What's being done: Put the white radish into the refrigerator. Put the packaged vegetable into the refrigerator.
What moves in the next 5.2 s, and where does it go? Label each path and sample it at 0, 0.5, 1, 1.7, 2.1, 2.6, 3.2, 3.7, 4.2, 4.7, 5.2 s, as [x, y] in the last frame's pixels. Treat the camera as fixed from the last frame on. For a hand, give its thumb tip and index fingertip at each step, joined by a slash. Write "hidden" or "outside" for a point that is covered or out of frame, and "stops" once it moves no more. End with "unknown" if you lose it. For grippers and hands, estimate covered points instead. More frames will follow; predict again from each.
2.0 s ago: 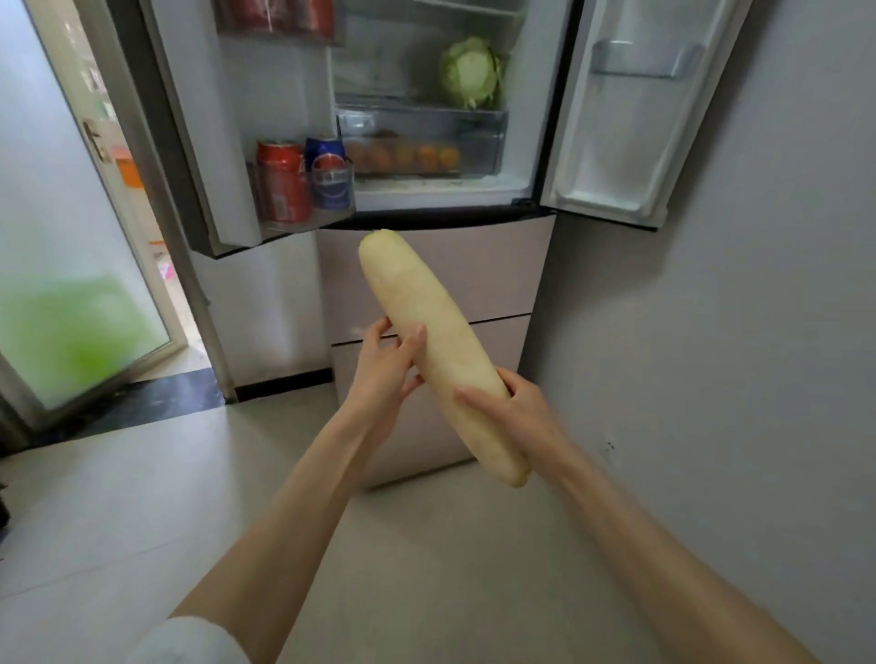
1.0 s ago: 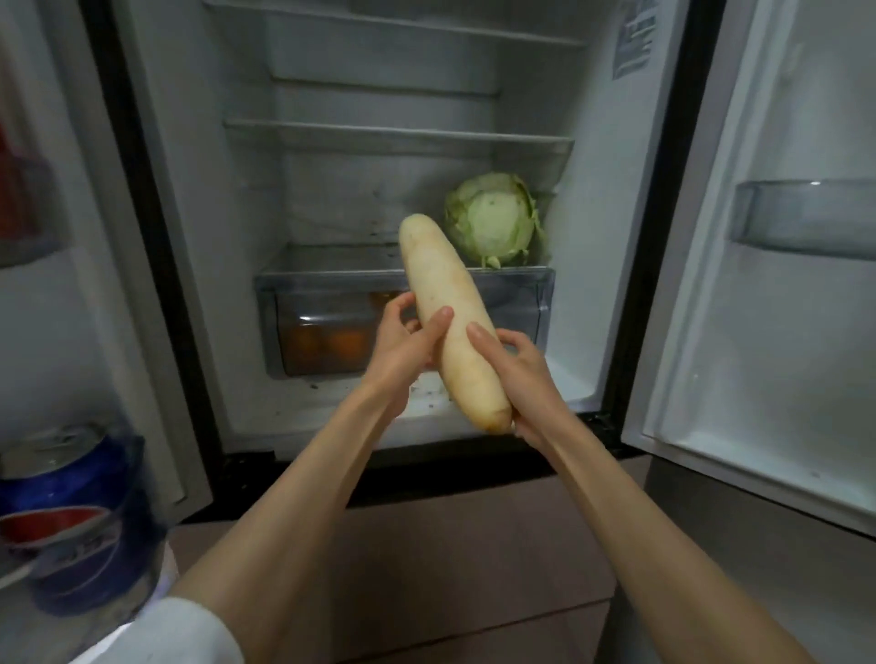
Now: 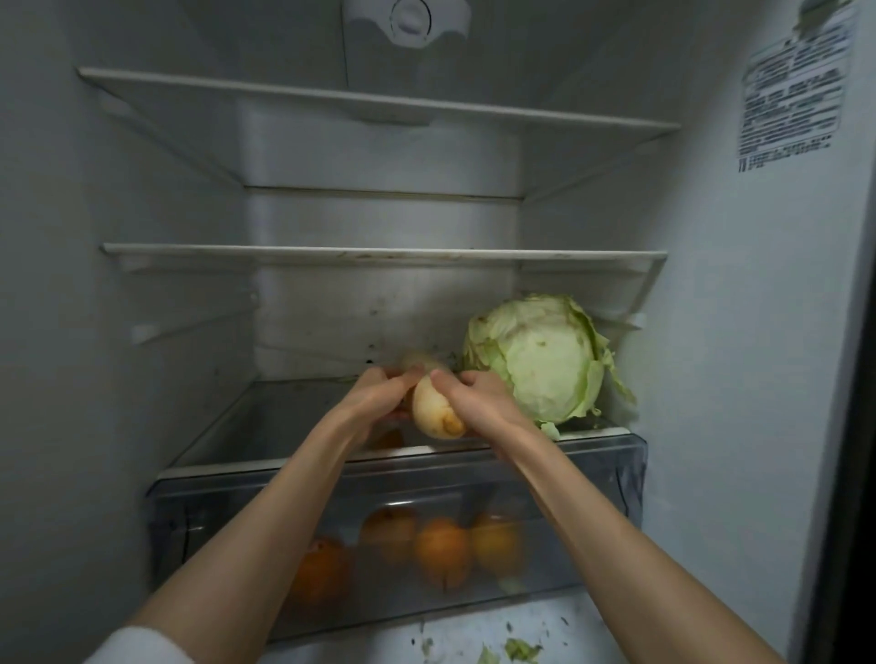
white radish: [434, 397] [437, 395] [438, 387] [396, 382] stops
left hand: [424, 364]/[426, 379] [426, 379]/[432, 378] [425, 365]/[431, 368] outside unknown
right hand: [434, 364]/[448, 380] [442, 388]/[444, 385] [455, 381]/[453, 388] outside/[501, 593] unknown

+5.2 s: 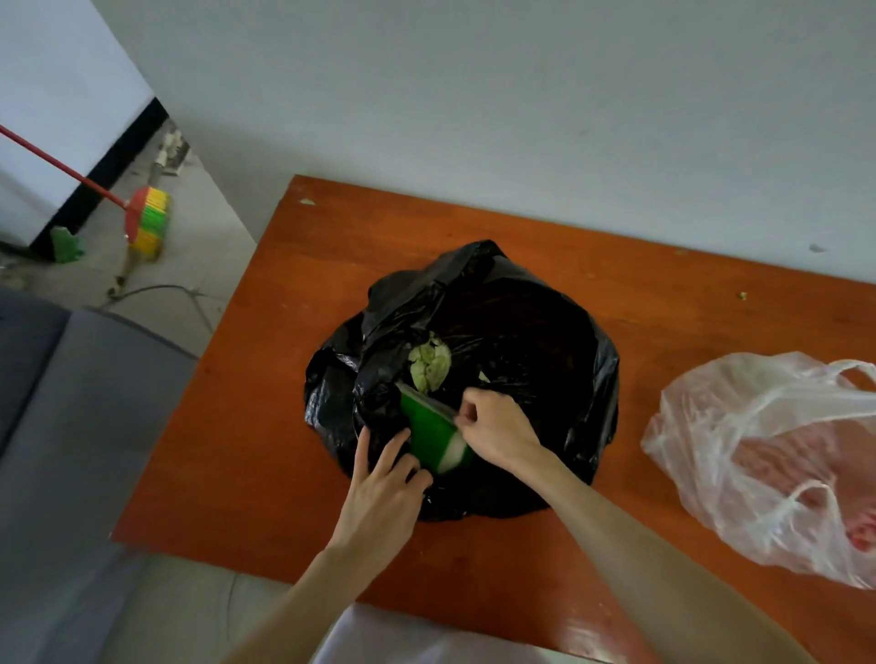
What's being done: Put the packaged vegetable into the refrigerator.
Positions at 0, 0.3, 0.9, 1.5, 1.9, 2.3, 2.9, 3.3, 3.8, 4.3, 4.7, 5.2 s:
green packaged vegetable: [435, 430] [449, 400] [647, 507] hidden hidden hidden hidden hidden hidden hidden hidden hidden
left hand: [408, 502]/[419, 487] [424, 494]/[423, 477] [547, 480]/[581, 418] unknown
right hand: [460, 415]/[463, 422] [478, 369]/[483, 382] [743, 492]/[727, 491] unknown

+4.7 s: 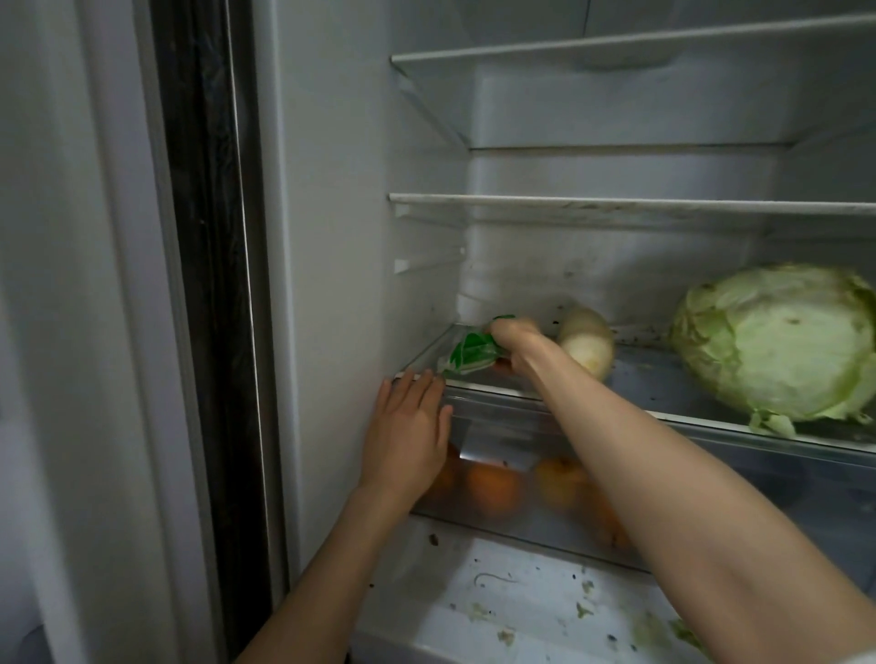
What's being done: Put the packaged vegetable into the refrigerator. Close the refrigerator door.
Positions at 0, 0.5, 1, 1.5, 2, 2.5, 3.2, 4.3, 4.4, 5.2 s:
green packaged vegetable: [475, 349] [470, 356] [472, 347] [454, 370] [454, 370] hidden hidden hidden hidden hidden
left refrigerator door: [68, 342] [68, 342] [68, 342] [68, 342] [68, 342] [68, 342] outside [326, 226] [351, 243] [444, 232]
left hand: [442, 408]/[435, 396] [445, 409]/[430, 379] [452, 409]/[436, 379] [463, 460]/[444, 383] outside unknown
right hand: [478, 336]/[483, 336] [460, 351]/[478, 357] [478, 348]/[476, 336] [541, 435]/[549, 350] outside unknown

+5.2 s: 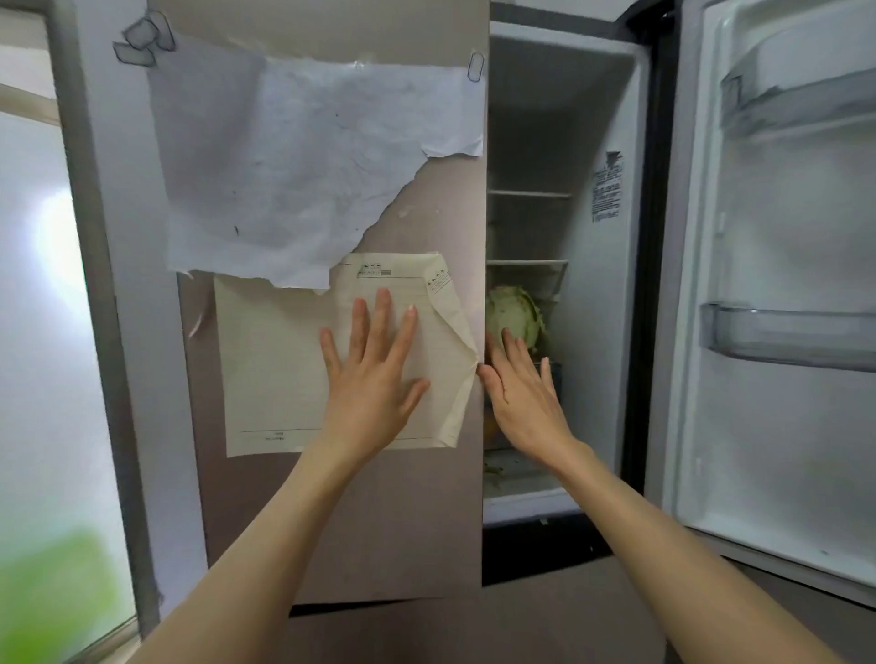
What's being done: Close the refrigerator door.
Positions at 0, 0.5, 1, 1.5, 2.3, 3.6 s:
left refrigerator door: [335, 281] [325, 279] [324, 271] [355, 291] stops
right refrigerator door: [780, 294] [780, 294] [780, 294] [780, 294] [774, 275] [604, 275]
left hand: [425, 378]/[414, 303] [423, 379]/[409, 305] [417, 364]/[410, 301] [649, 365]/[655, 316] [790, 338]/[754, 306] [391, 339]/[380, 290]
right hand: [483, 361]/[487, 326] [479, 359]/[488, 334] [482, 361]/[498, 346] [763, 352]/[760, 309] outside [494, 312]/[520, 260]

